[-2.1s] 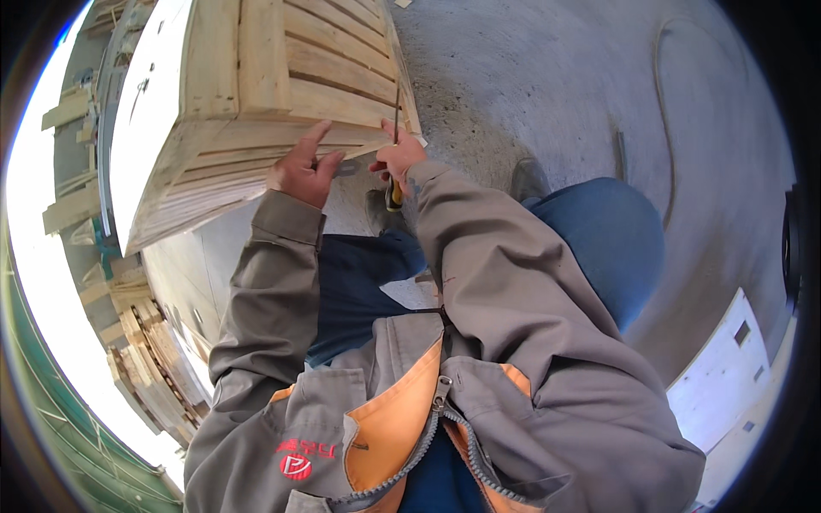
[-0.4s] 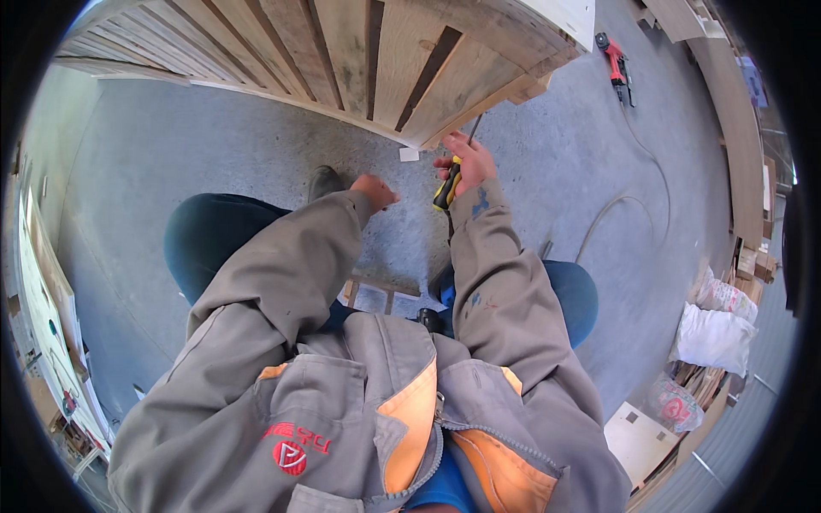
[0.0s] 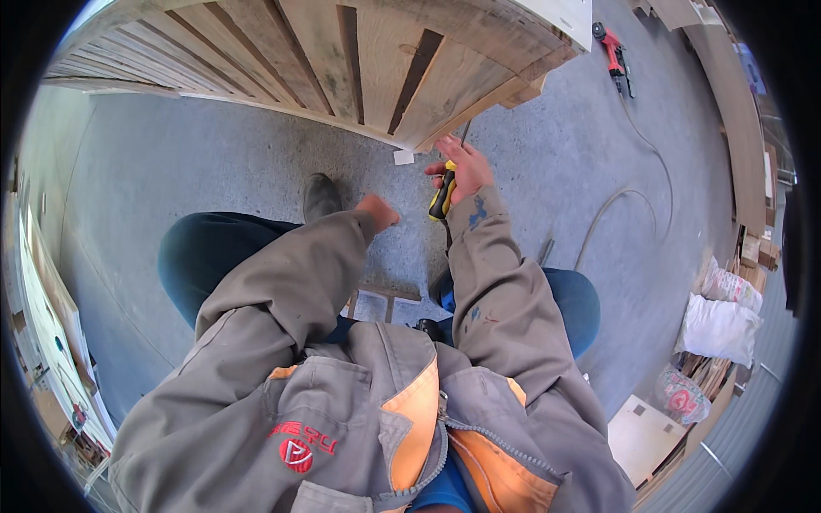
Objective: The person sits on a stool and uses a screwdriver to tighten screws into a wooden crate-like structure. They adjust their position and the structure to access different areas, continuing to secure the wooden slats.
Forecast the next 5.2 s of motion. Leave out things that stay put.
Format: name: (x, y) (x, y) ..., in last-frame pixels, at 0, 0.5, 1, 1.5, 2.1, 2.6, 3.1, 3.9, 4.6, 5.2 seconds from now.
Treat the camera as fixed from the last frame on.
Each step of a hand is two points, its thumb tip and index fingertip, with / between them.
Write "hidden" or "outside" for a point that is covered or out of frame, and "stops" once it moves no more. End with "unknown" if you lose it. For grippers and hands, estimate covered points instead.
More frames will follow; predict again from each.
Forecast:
metal hasp latch: hidden (409, 225) (399, 218) (391, 224) (384, 195) (377, 165) (379, 147) (409, 131) (415, 120) (417, 121)
slatted wooden crate door: (511, 97) (517, 101) hidden hidden hidden (477, 88) (483, 84) (490, 72) (488, 70) (488, 64)
left hand: (395, 224)/(385, 221) (403, 223)/(394, 224) (401, 217)/(393, 226) (399, 215)/(394, 221) (391, 217)/(384, 217) (379, 181)/(380, 180) (386, 159)/(378, 156) (421, 141)/(421, 132) (413, 123)/(409, 123) (416, 125)/(414, 124)
right hand: (445, 140)/(441, 138) (440, 149)/(438, 141) (437, 153)/(436, 140) (438, 154)/(436, 140) (437, 156)/(435, 140) (432, 152)/(431, 138) (430, 152)/(432, 136) (446, 131)/(431, 142) (443, 124)/(434, 137) (447, 123)/(438, 136)

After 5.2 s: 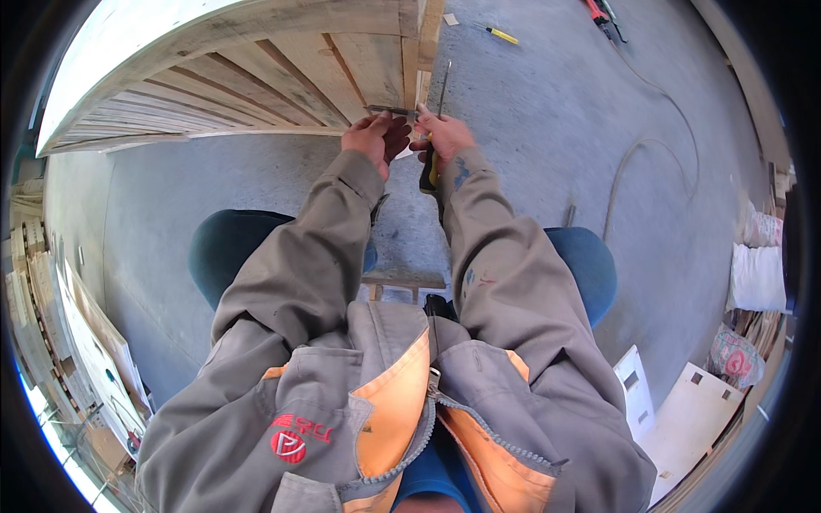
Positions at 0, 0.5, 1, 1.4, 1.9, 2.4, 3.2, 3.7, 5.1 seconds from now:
black and yellow long screwdriver: (434, 147) (425, 159) (419, 167) (419, 168) (416, 169) (437, 214) (388, 220) (402, 209) (464, 273)
metal hasp latch: (391, 112) (389, 110) (385, 108) (386, 108) (390, 109) (384, 104) (402, 109) (408, 110) (408, 126)
small wooden stool: (400, 285) (400, 285) (400, 285) (400, 285) (400, 285) (400, 285) (392, 277) (402, 282) (467, 257)
slatted wooden crate door: (428, 38) (437, 47) (443, 48) (443, 48) (440, 48) (441, 13) stops
left hand: (390, 115)/(390, 115) (408, 115)/(409, 118) (405, 113)/(399, 122) (409, 112)/(386, 117) (415, 111)/(394, 119) (414, 104)/(385, 109) (411, 111)/(398, 116) (414, 112)/(398, 117) (420, 113)/(400, 117)
right hand: (419, 107)/(417, 121) (410, 106)/(409, 123) (408, 105)/(409, 122) (408, 105)/(409, 122) (410, 103)/(409, 119) (436, 183)/(439, 188) (394, 240)/(393, 242) (410, 232)/(409, 233) (481, 277)/(479, 281)

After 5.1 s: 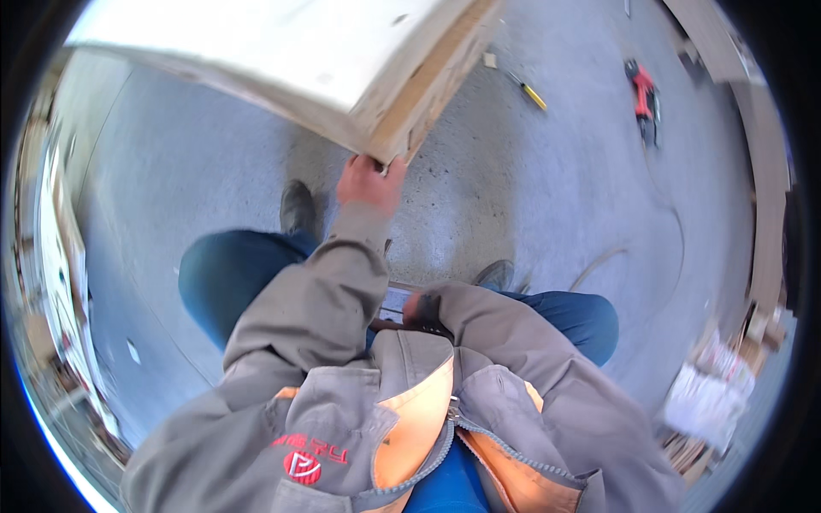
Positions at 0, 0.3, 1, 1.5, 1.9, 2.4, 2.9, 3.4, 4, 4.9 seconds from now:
black and yellow long screwdriver: (395, 312) (398, 284) (401, 290) (384, 304) (411, 311) (427, 240) (458, 240) (493, 239) (534, 241) (450, 197)
metal hasp latch: (381, 168) (375, 156) (381, 152) (375, 167) (378, 185) (377, 155) (370, 153) (364, 168) (384, 187) (390, 195)
small wooden stool: (399, 303) (391, 328) (389, 332) (384, 302) (413, 295) (407, 311) stops
slatted wooden crate door: (439, 83) (439, 83) (439, 83) (439, 83) (439, 83) (439, 83) (439, 83) (439, 83) (439, 83) (459, 84)
left hand: (396, 160)/(378, 155) (391, 154)/(375, 155) (397, 153)/(380, 154) (391, 159)/(374, 152) (390, 171)/(375, 167) (394, 155)/(380, 160) (398, 160)/(380, 165) (384, 187)/(376, 187) (392, 209)/(391, 209) (380, 219)/(385, 214)
right hand: (409, 321)/(407, 323) (410, 304)/(408, 304) (409, 306)/(408, 306) (399, 321)/(397, 320) (439, 325)/(434, 323) (440, 263)/(438, 263) (462, 267)/(463, 261) (480, 244)/(481, 240) (527, 251)/(516, 234) (418, 182)/(418, 163)

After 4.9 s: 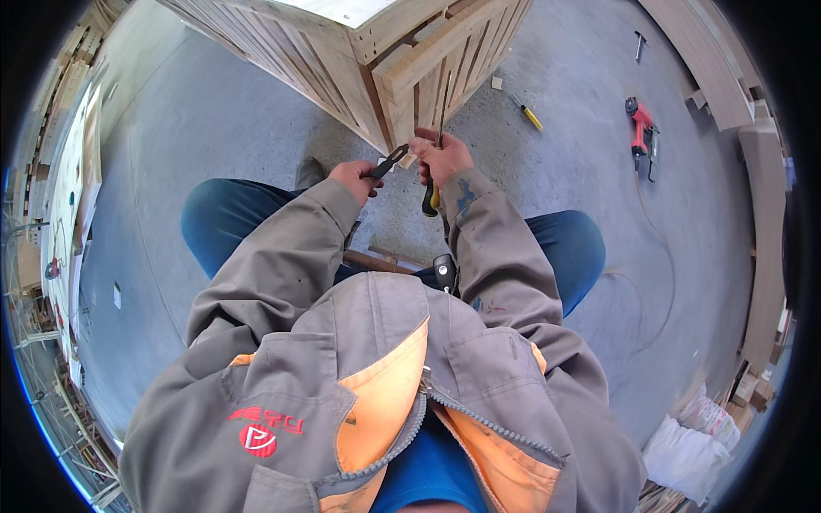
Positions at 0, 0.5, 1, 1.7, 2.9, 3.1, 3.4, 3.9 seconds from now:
black and yellow long screwdriver: (436, 164) (422, 166) (421, 161) (418, 161) (429, 150) (428, 151) (426, 159) (426, 163)
metal hasp latch: (389, 162) (388, 145) (388, 136) (385, 126) (395, 129) stops
slatted wooden crate door: (452, 71) (444, 67) (442, 66) (437, 58) (433, 53) (432, 52) (432, 48) (430, 56)
left hand: (376, 180)/(382, 178) (377, 162)/(381, 152) (365, 149)/(373, 142) (368, 126)/(369, 118) (384, 132)/(379, 123) (383, 130)/(378, 123) stops
right hand: (411, 143)/(415, 135) (401, 134)/(405, 135) (405, 129)/(408, 130) (403, 126)/(406, 128) (414, 129)/(416, 132) (413, 130)/(414, 132) (407, 137)/(410, 141) (408, 141)/(411, 143)

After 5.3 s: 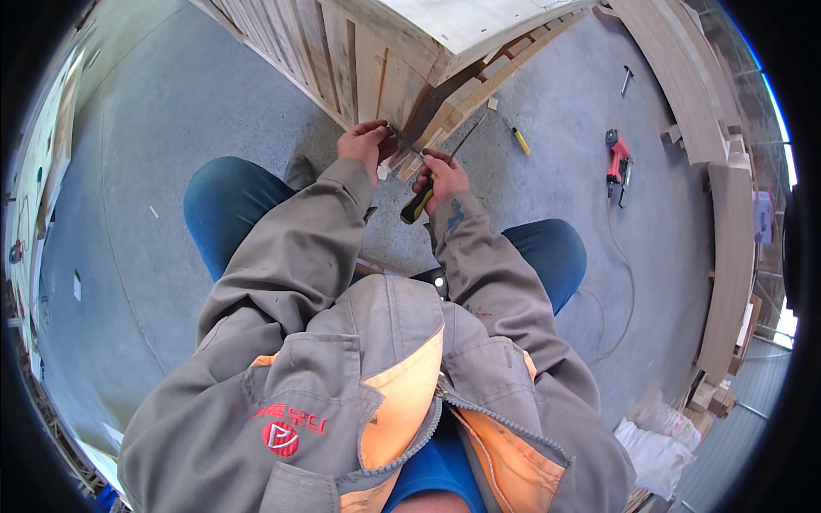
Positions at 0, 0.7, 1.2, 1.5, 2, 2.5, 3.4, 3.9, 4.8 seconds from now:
black and yellow long screwdriver: (432, 182) (433, 178) (432, 180) (434, 180) (433, 179) (426, 187) (421, 195) (436, 184) (429, 168)
right hand: (427, 157)/(428, 154) (422, 153)/(423, 155) (421, 154)/(422, 155) (420, 155)/(421, 158) (421, 156)/(421, 159) (414, 163)/(415, 164) (410, 166)/(408, 171) (424, 159)/(424, 162) (408, 151)/(413, 141)

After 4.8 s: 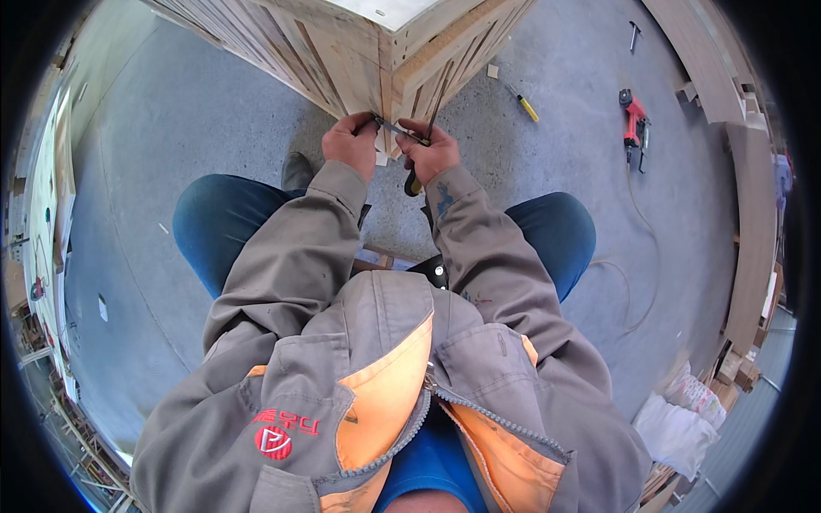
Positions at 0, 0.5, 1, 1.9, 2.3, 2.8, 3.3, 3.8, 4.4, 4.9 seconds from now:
right hand: (396, 138)/(401, 126) (398, 143)/(403, 136) (405, 141)/(401, 133) (415, 142)/(409, 135) (415, 141)/(411, 134) (409, 142)/(406, 129) (407, 142)/(404, 128) (405, 143)/(403, 130) (398, 137)/(398, 130) (399, 149)/(407, 139)

